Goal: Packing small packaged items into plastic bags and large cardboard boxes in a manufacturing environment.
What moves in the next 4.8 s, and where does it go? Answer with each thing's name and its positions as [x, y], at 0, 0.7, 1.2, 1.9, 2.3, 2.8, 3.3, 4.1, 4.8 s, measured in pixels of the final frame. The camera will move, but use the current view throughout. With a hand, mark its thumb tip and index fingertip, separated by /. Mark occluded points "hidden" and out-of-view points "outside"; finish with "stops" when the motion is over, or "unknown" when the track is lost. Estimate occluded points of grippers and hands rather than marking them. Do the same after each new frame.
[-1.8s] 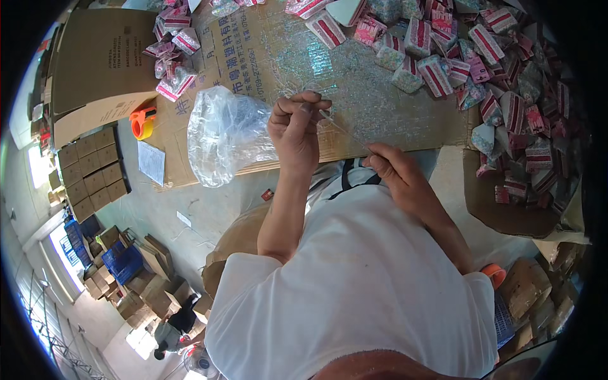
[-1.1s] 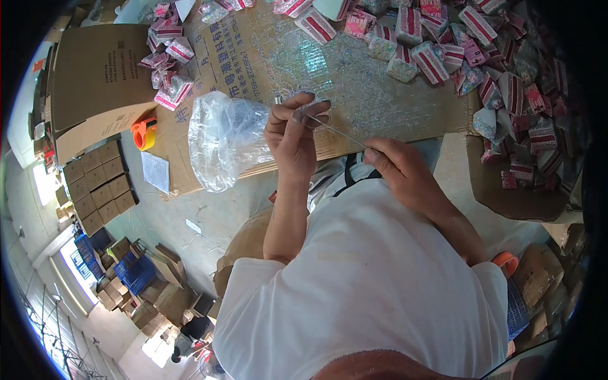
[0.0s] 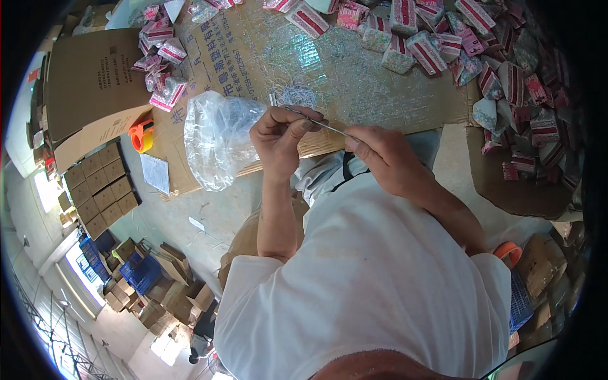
long metal needle: [325, 126] [329, 126] [345, 102] [352, 87] [343, 93] [343, 83] [347, 74] [363, 86] [374, 95]
bunch of pink-labelled glitter packets: hidden hidden hidden hidden hidden hidden hidden [348, 91] [356, 59]
thin white string: [315, 124] [321, 123] [345, 120] [352, 115] [348, 118] [353, 112] [347, 107] hidden hidden
left hand: [307, 121]/[302, 121] [311, 123]/[306, 121] [336, 118]/[334, 116] [327, 101]/[335, 105] [321, 105]/[333, 110] [324, 104]/[331, 107] [317, 88]/[327, 95] [342, 59]/[331, 51] [335, 54]/[337, 59]
right hand: [351, 143]/[348, 132] [363, 149]/[355, 143] [382, 145]/[373, 142] [362, 124]/[357, 111] [354, 130]/[354, 114] [356, 117]/[350, 114] [357, 116]/[352, 108] [385, 112]/[383, 109] [384, 119]/[385, 115]

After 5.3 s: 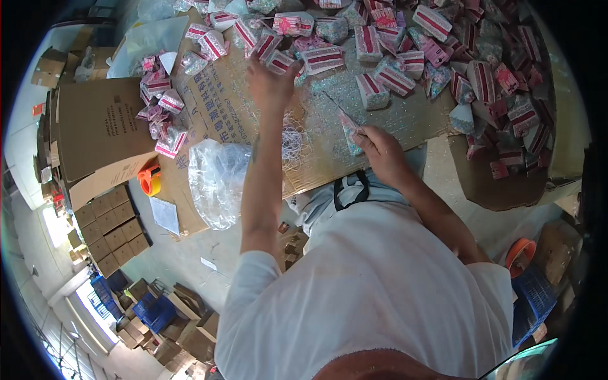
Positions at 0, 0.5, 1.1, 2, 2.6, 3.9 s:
long metal needle: [340, 108] [333, 112] [327, 112] [331, 114] [332, 119] hidden
bunch of pink-labelled glitter packets: [350, 131] [349, 135] [336, 149] [357, 128] [338, 128] [334, 132]
left hand: [291, 62]/[261, 56] [267, 98]/[289, 78] [324, 150]/[327, 126] [289, 76]/[290, 81] [300, 79]/[294, 75] [300, 161]/[314, 105]
right hand: [357, 139]/[358, 133] [353, 140]/[355, 133] [352, 141]/[352, 132] [354, 141]/[355, 135] [350, 147]/[350, 144] [343, 130]/[334, 134]

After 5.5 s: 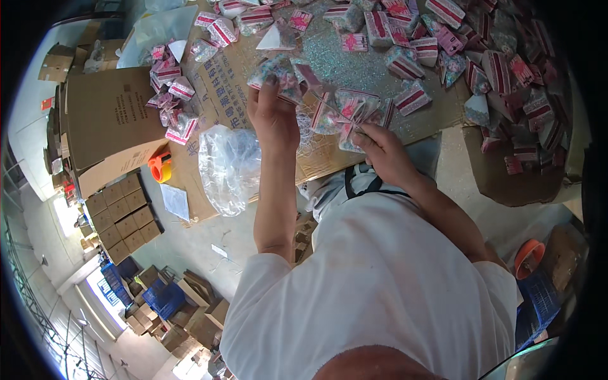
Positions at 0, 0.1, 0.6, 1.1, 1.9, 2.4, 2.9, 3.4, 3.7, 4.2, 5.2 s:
long metal needle: hidden [334, 110] [342, 108] [350, 107] [340, 99] [334, 98] [328, 97] [325, 97] [329, 90] [275, 85] hidden
bunch of pink-labelled glitter packets: [350, 116] [351, 118] [345, 112] [360, 116] [359, 104] [338, 118] [347, 114] [348, 113] [351, 112] [349, 111] [341, 109]
left hand: [271, 79]/[271, 64] [271, 84]/[270, 67] [317, 133]/[303, 100] [293, 82]/[268, 57] [263, 95]/[289, 68] [302, 151]/[314, 111] [302, 108]/[297, 89] [316, 103]/[313, 95] [322, 117]/[324, 112] [245, 78]/[246, 78] [283, 66]/[287, 60]
right hand: [353, 136]/[349, 130] [352, 136]/[348, 131] [350, 129]/[343, 123] [361, 137]/[361, 136] [361, 125]/[362, 126] [357, 139]/[358, 134] [354, 124]/[350, 115] [354, 125]/[352, 118] [355, 121]/[354, 115] [366, 125]/[366, 119] [370, 91]/[371, 87]

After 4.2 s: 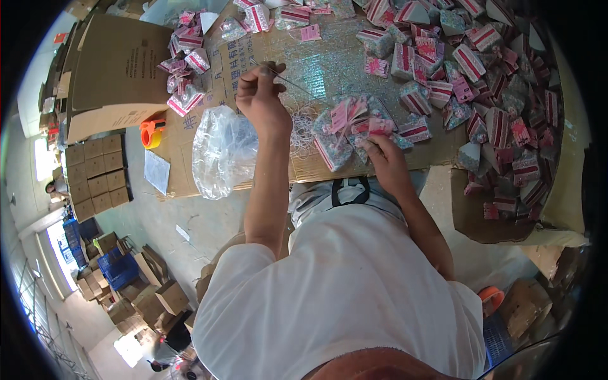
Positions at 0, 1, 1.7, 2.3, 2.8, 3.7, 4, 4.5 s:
long metal needle: [295, 85] hidden [297, 65] stops
bunch of pink-labelled glitter packets: [353, 128] [346, 124] [355, 133] [357, 136] [360, 137] [362, 130] [363, 141] [366, 135]
left hand: [270, 70]/[270, 71] [307, 70]/[312, 66] [335, 105]/[327, 100] [377, 121]/[380, 114] [383, 127]/[385, 117] [365, 120]/[350, 108] [369, 128]/[353, 115] [365, 117]/[368, 113]
right hand: [366, 145]/[367, 139] [379, 115]/[380, 112] [395, 125]/[395, 116] [391, 126]/[391, 118] [399, 124]/[399, 118] [400, 123]/[399, 105] [382, 136]/[377, 115] [387, 114]/[387, 110]

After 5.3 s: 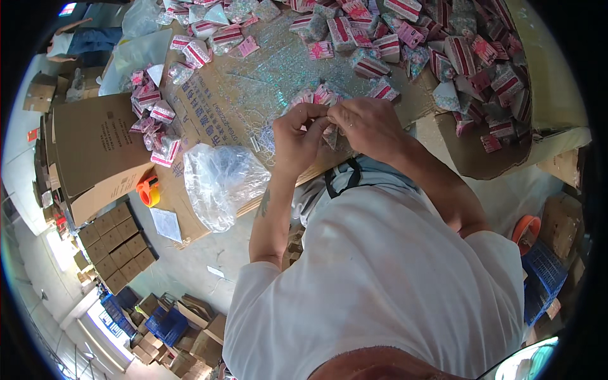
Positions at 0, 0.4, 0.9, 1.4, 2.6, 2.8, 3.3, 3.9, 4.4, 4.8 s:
bunch of pink-labelled glitter packets: [321, 109] [320, 112] [326, 125] [327, 111] [332, 129] [331, 133] [342, 119] [167, 115] [139, 118] [139, 118]
left hand: [324, 119]/[327, 114] [316, 110]/[319, 106] [324, 120]/[326, 115] [314, 104]/[307, 103] [311, 100]/[321, 105] [315, 101]/[324, 105] [335, 117]/[338, 114] [105, 98]/[108, 99] [234, 71]/[232, 64] [256, 77]/[254, 68]
right hand: [338, 120]/[337, 116] [336, 108]/[326, 92] [338, 115]/[329, 107] [331, 104]/[328, 99] [335, 108]/[329, 91] [329, 109]/[321, 93] [362, 88]/[360, 84] [370, 99]/[371, 85] [373, 117]/[372, 110] [348, 93]/[348, 74]

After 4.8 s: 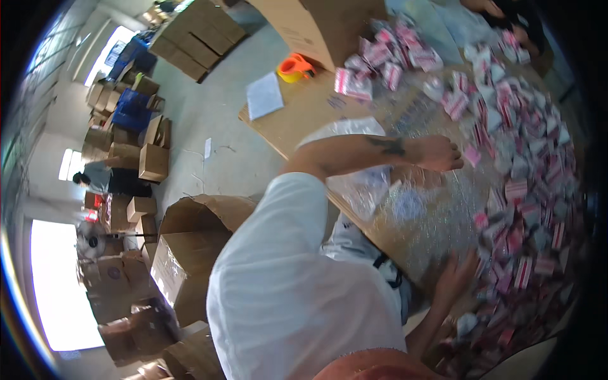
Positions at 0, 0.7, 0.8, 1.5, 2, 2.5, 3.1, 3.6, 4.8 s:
long metal needle: hidden hidden hidden hidden [424, 200] [411, 225] [411, 218] [411, 243] [435, 230]
thin white string: hidden hidden hidden [404, 208] [407, 211] [414, 212] [412, 221] [420, 225] [422, 241]
left hand: [444, 162]/[451, 158] [401, 131]/[402, 127] [401, 134]/[401, 128] [413, 201]/[416, 196] [406, 205]/[407, 207] [414, 193]/[415, 199] [414, 211]/[410, 210] [421, 216]/[422, 213] [424, 225]/[426, 230]
right hand: [455, 249]/[467, 242] [434, 256]/[438, 249] [433, 257]/[436, 250] [406, 208]/[403, 200] [420, 223]/[424, 218] [417, 246]/[418, 237] [416, 240]/[405, 238] [406, 270]/[397, 264] [422, 255]/[415, 251]

